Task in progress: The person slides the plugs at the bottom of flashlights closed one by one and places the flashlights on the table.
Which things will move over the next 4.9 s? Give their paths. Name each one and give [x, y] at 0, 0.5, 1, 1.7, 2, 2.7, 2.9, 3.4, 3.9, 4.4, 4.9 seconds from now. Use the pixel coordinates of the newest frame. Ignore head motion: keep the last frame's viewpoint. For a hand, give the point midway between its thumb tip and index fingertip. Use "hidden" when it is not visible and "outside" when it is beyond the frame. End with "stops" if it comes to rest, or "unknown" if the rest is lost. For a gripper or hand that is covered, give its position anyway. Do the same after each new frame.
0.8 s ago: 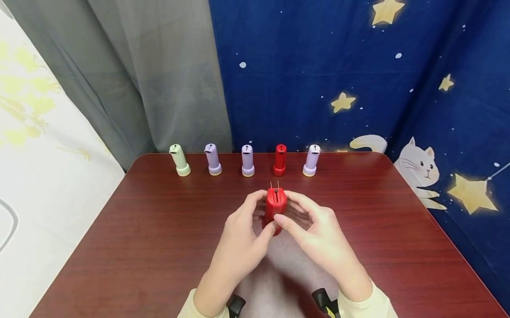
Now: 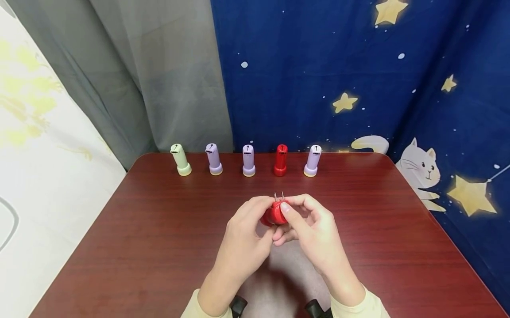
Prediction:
right hand: [275, 205] [273, 207] [274, 210] [273, 210] [273, 210] [273, 209] [272, 210] [271, 212] [271, 214] [268, 215] [266, 210]

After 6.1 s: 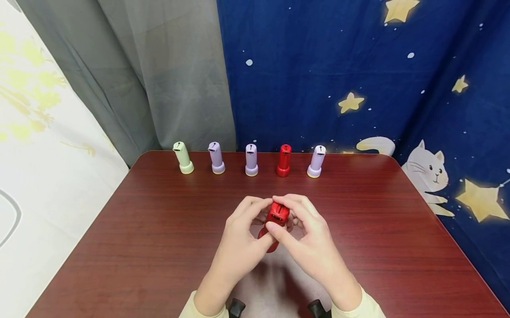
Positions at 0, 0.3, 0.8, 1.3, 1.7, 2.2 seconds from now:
red flashlight: [274, 225] [272, 223] [272, 223] [309, 186] [345, 148] [348, 153]
left hand: [273, 216] [276, 217] [276, 217] [273, 213] [273, 214] [266, 204]
right hand: [267, 213] [270, 212] [271, 212] [309, 170] [347, 129] [349, 137]

